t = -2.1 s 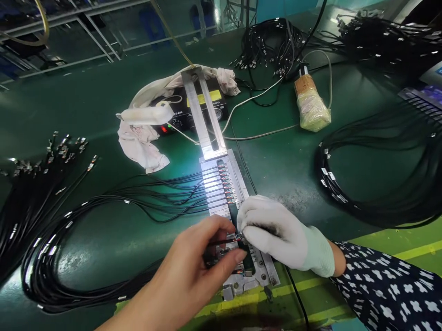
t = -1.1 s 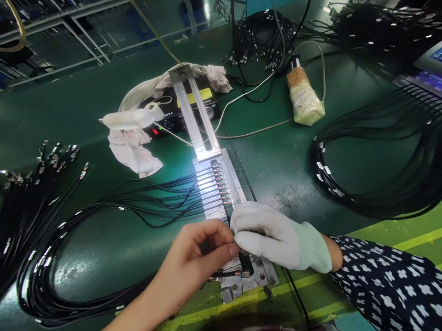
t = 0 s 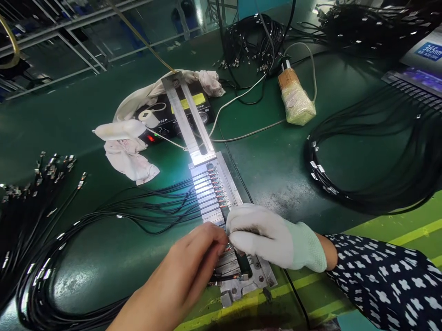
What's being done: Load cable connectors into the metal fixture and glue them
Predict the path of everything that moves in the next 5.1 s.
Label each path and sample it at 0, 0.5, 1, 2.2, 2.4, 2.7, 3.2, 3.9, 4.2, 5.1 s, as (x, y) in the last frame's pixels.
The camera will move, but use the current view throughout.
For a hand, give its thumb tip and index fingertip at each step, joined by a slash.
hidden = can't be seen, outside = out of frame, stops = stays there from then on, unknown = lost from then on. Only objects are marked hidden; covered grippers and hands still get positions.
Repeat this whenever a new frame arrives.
black cable with metal connector: (221, 243) (218, 246) (218, 243) (224, 248) (224, 246) (224, 245) (224, 246) (224, 251) (224, 247) (225, 253)
left hand: (220, 250)/(227, 254) (212, 254)/(219, 246) (214, 252)/(220, 232) (235, 251)/(229, 256) (237, 253)/(230, 254) (235, 252)/(227, 245) (234, 252)/(230, 251) (233, 260)/(230, 255) (231, 251)/(227, 254) (231, 270)/(234, 269)
right hand: (231, 237)/(250, 249) (230, 236)/(251, 250) (230, 233)/(247, 246) (231, 241)/(256, 250) (232, 242)/(256, 248) (230, 240)/(254, 248) (229, 241)/(254, 247) (230, 244)/(253, 250) (231, 239)/(250, 247) (233, 247)/(252, 256)

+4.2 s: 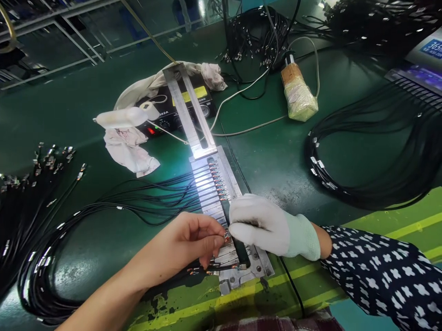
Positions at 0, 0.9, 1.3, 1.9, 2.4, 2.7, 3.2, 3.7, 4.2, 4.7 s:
black cable with metal connector: (224, 237) (225, 242) (223, 232) (224, 229) (216, 231) (211, 215) (210, 209) (211, 209) (211, 210) (208, 207)
left hand: (230, 241)/(227, 244) (230, 258)/(233, 258) (231, 236)/(224, 247) (238, 233)/(231, 243) (216, 225)/(217, 229) (197, 227)/(204, 219) (188, 219)/(204, 209) (191, 221)/(206, 209) (187, 227)/(206, 210) (184, 264)/(187, 267)
right hand: (231, 229)/(249, 238) (233, 236)/(251, 245) (230, 225)/(256, 233) (230, 224)/(255, 234) (232, 214)/(256, 225) (237, 196)/(257, 208) (242, 183)/(256, 198) (241, 183)/(257, 197) (240, 183)/(255, 196) (248, 191)/(257, 206)

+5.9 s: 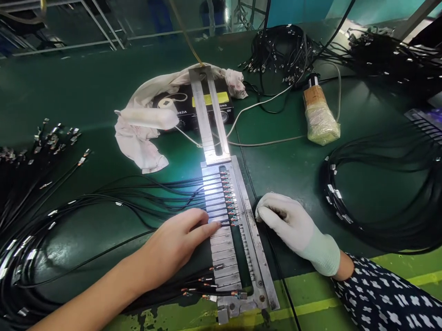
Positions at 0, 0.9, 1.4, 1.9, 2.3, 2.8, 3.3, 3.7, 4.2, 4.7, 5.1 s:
black cable with metal connector: hidden hidden hidden (214, 231) (220, 229) (222, 263) (233, 274) (231, 261) (217, 231) (219, 228) (216, 231)
left hand: (202, 232)/(220, 226) (205, 237)/(220, 231) (192, 244)/(216, 230) (205, 242)/(212, 234) (206, 233)/(207, 240) (202, 269)/(212, 270) (216, 291)/(246, 277) (213, 277)/(239, 265) (194, 242)/(213, 232) (194, 239)/(214, 231) (189, 252)/(210, 234)
right hand: (258, 208)/(270, 225) (257, 208)/(271, 224) (257, 208)/(273, 224) (262, 216)/(271, 235) (259, 217)/(276, 235) (250, 247)/(261, 263) (247, 261)/(259, 280) (245, 246)/(264, 270) (267, 200)/(266, 217) (264, 199)/(268, 217) (266, 203)/(267, 219)

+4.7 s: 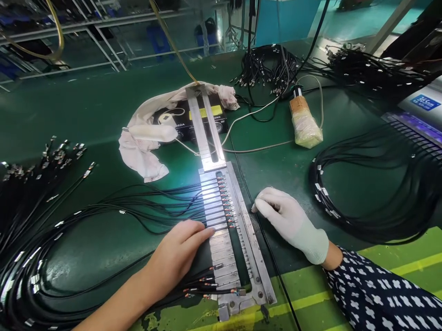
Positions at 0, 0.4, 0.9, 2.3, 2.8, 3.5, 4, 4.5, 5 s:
black cable with metal connector: hidden hidden (189, 283) (186, 269) (190, 278) (220, 237) (224, 234) stops
left hand: (194, 241)/(213, 232) (190, 253)/(209, 235) (159, 306)/(171, 300) (159, 295)/(165, 290) (181, 281)/(183, 286) (212, 244)/(219, 240) (211, 244)/(223, 236) (206, 246)/(222, 236) (211, 245)/(223, 238)
right hand: (257, 200)/(262, 216) (259, 203)/(261, 218) (261, 211)/(264, 226) (260, 211)/(266, 228) (261, 213)/(266, 230) (257, 220)/(246, 215) (252, 219)/(245, 218) stops

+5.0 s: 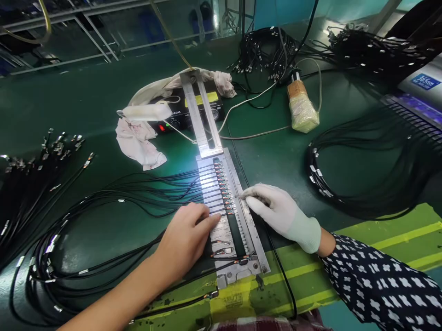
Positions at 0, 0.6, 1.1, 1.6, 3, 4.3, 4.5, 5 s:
left hand: (208, 225)/(220, 218) (215, 227)/(231, 215) (195, 231)/(213, 217) (193, 232)/(215, 216) (194, 231)/(213, 218) (210, 228)/(214, 227) (207, 231)/(218, 224) (204, 238)/(220, 221)

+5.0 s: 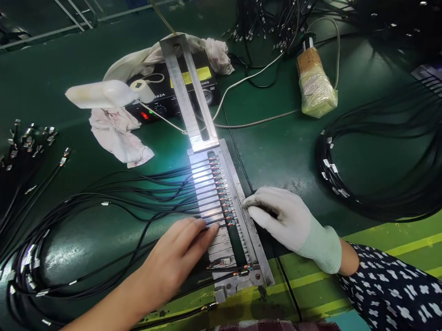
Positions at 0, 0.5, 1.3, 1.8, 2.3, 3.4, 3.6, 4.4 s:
black cable with metal connector: hidden hidden hidden hidden (207, 266) (170, 275) (183, 264) (219, 234)
left hand: (198, 248)/(217, 228) (199, 247)/(218, 231) (207, 245)/(222, 229) (204, 249)/(219, 228) (191, 250)/(211, 233) (142, 292)/(156, 282) unknown

